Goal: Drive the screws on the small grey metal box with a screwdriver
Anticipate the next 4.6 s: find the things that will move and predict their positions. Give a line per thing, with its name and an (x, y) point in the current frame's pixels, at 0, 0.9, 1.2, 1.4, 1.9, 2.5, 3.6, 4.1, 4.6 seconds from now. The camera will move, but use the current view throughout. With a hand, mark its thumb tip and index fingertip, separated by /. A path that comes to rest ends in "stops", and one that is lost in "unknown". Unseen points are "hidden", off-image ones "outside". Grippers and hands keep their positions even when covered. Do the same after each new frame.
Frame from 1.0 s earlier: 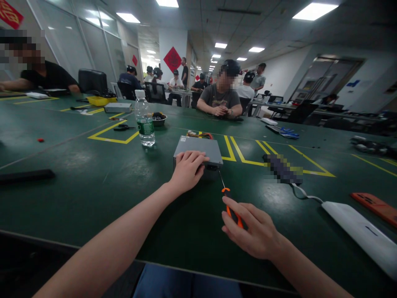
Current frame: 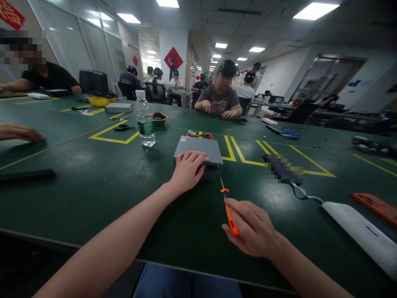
right hand: (227, 225)/(225, 218) (225, 229)/(220, 219) (226, 232)/(222, 220) (224, 233)/(220, 221) (221, 230)/(220, 216) (222, 231)/(216, 217) (226, 217)/(221, 212) (228, 217)/(222, 213) (225, 218)/(223, 212)

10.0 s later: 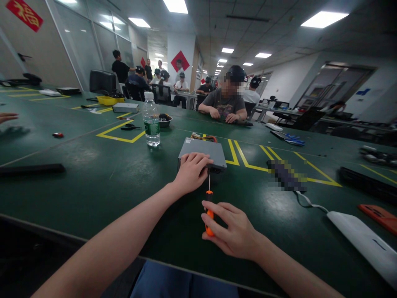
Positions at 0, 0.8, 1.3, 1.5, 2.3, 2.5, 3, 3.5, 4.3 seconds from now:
right hand: (207, 233)/(204, 220) (209, 234)/(204, 215) (210, 235)/(205, 216) (209, 234)/(209, 218) (210, 235)/(206, 214) (210, 235)/(211, 214) (208, 236)/(208, 214) (209, 236)/(206, 214) (211, 235)/(213, 214)

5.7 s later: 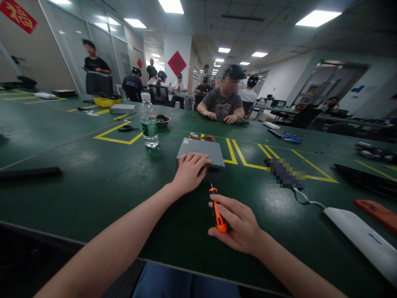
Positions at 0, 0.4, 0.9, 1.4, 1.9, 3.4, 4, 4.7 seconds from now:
orange and black screwdriver: (214, 194) (211, 196) (210, 194) (212, 194) (210, 196) (228, 195) (222, 197) (224, 197)
right hand: (211, 233)/(212, 210) (208, 234)/(207, 212) (206, 238)/(208, 211) (209, 235)/(210, 211) (209, 234)/(207, 216) (231, 227)/(227, 208) (220, 236)/(219, 216) (224, 235)/(219, 214)

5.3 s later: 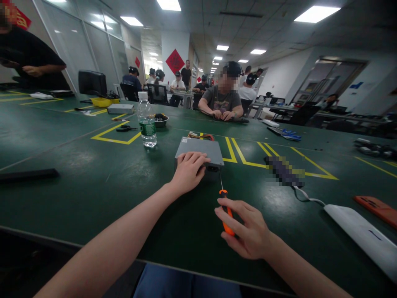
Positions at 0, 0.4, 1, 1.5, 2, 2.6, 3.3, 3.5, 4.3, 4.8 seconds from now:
right hand: (224, 233)/(217, 214) (224, 235)/(222, 213) (221, 235)/(217, 214) (221, 235)/(218, 212) (222, 233)/(218, 213) (221, 232)/(215, 213) (225, 233)/(222, 211) (223, 234)/(217, 212) (220, 224)/(222, 215) (222, 227)/(221, 213)

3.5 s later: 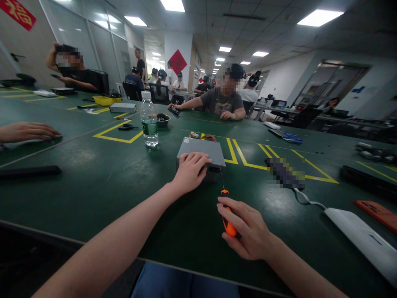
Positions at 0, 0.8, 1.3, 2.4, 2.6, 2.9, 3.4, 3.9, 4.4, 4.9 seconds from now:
orange and black screwdriver: (225, 195) (228, 196) (226, 196) (215, 195) (215, 195) (209, 195) stops
right hand: (225, 235)/(219, 213) (222, 225)/(224, 216) (224, 228)/(224, 214) (215, 229)/(215, 214) (214, 232)/(212, 213) (206, 234)/(202, 215) (210, 234)/(202, 214) (202, 232)/(205, 215) (207, 236)/(208, 213) (204, 234)/(205, 212)

